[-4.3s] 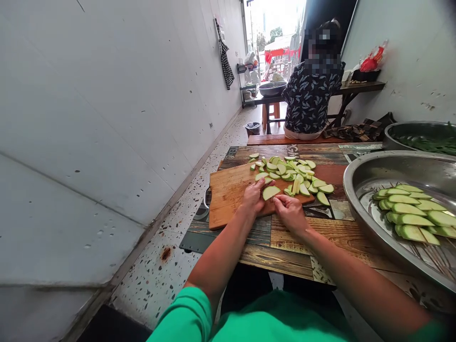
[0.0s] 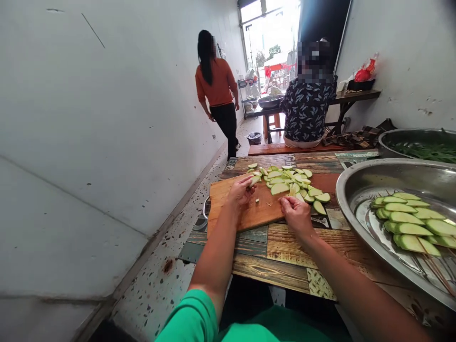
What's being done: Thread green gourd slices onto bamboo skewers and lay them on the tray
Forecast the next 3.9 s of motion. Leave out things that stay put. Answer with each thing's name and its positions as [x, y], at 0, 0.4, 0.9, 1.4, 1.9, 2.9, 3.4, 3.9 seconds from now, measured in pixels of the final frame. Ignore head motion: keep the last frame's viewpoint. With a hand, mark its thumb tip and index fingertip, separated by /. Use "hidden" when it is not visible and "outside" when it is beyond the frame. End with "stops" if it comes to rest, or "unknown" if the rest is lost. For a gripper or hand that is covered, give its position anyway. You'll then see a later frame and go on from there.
bamboo skewer loaded with gourd slices: [278, 186] [257, 197] [258, 197] [259, 198] [260, 197] [272, 187] [268, 190] [273, 189]
green gourd slice: [255, 180] [243, 179] [244, 178] [246, 180] [252, 184] hidden hidden hidden
left hand: [253, 179]/[254, 175] [240, 178]/[242, 176] [241, 177]/[241, 176] [244, 180]/[245, 179] [251, 183]/[251, 181] [269, 181]/[268, 187] [269, 181]/[270, 184] [278, 188]/[277, 192]
right hand: [280, 197]/[276, 202] [266, 213]/[264, 216] [265, 214]/[265, 218] [267, 213]/[266, 218] [267, 212]/[267, 218] [276, 202]/[273, 205] [273, 205]/[269, 206] [276, 201]/[273, 203]

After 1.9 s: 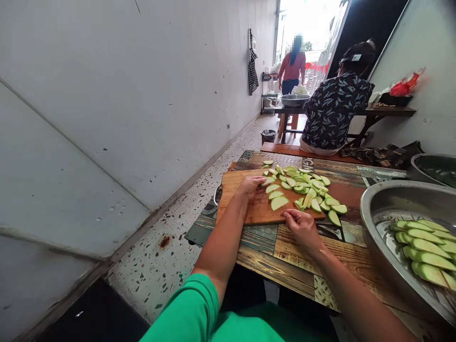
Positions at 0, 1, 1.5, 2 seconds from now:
bamboo skewer loaded with gourd slices: [276, 196] [291, 188] [286, 190] [292, 190]
left hand: [267, 180]/[268, 178] [289, 181]/[286, 187] [288, 182]/[289, 184] [298, 190]/[295, 194]
right hand: [282, 212]/[280, 218] [294, 204]/[288, 206] [291, 206]/[284, 206] [294, 203]/[288, 204]

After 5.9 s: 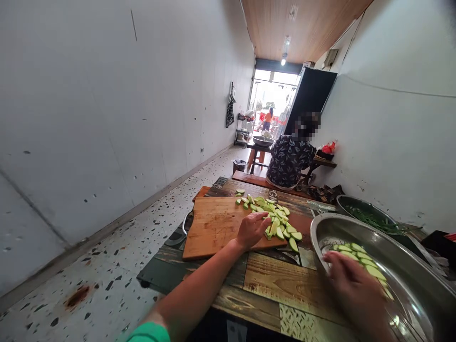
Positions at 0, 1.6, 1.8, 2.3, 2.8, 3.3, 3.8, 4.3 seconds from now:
bamboo skewer loaded with gourd slices: [351, 255] [360, 254] stops
thin bamboo skewer: hidden [277, 227] [272, 226] [261, 223] [250, 225] stops
half-moon green gourd slice: hidden [252, 201] [249, 202] [241, 207] [239, 205] stops
left hand: [270, 221]/[270, 215] [255, 204]/[253, 196] [251, 209]/[254, 203] [248, 209]/[245, 205] [237, 206]/[234, 203] stops
right hand: [333, 257]/[327, 256] [274, 233]/[268, 229] [273, 232]/[268, 229] [264, 238]/[258, 234] [257, 243]/[252, 240] stops

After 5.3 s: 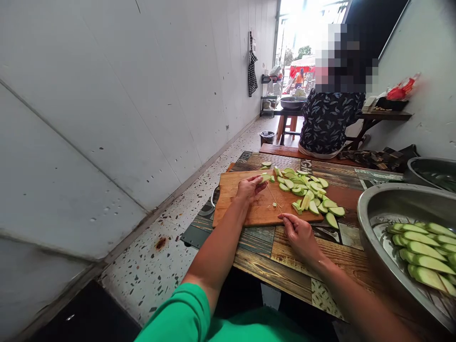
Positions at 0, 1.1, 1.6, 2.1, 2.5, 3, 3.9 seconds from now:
thin bamboo skewer: [274, 199] [275, 197] [274, 198] [277, 199] [279, 198] [284, 196] [308, 195]
half-moon green gourd slice: [265, 178] [266, 177] [269, 178] [271, 180] [277, 183] [284, 188] [316, 188]
left hand: [264, 177]/[262, 176] [263, 174]/[266, 174] [267, 174]/[268, 176] [269, 176]/[270, 177] [273, 180]/[275, 180] [281, 183]/[282, 185] [284, 191]/[287, 183]
right hand: [282, 218]/[277, 218] [282, 215]/[278, 211] [280, 214]/[274, 214] [280, 215]/[274, 213] [281, 212]/[276, 211] [286, 206]/[281, 209] [316, 200]/[306, 202]

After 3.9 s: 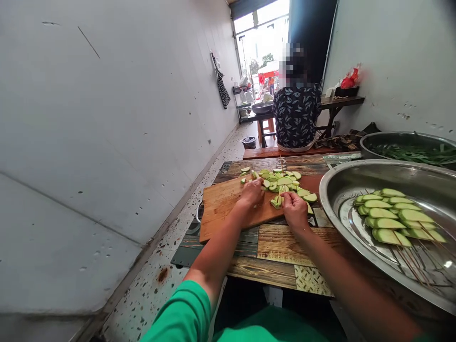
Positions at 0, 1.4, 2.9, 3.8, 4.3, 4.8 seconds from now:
thin bamboo skewer: [279, 189] [278, 188] [245, 199] stops
half-moon green gourd slice: [284, 181] [280, 184] [252, 205] stops
left hand: [262, 191]/[264, 183] [260, 194]/[268, 190] [230, 180]/[230, 180] stops
right hand: [285, 192]/[280, 195] [280, 192]/[276, 197] [260, 215]/[257, 214] stops

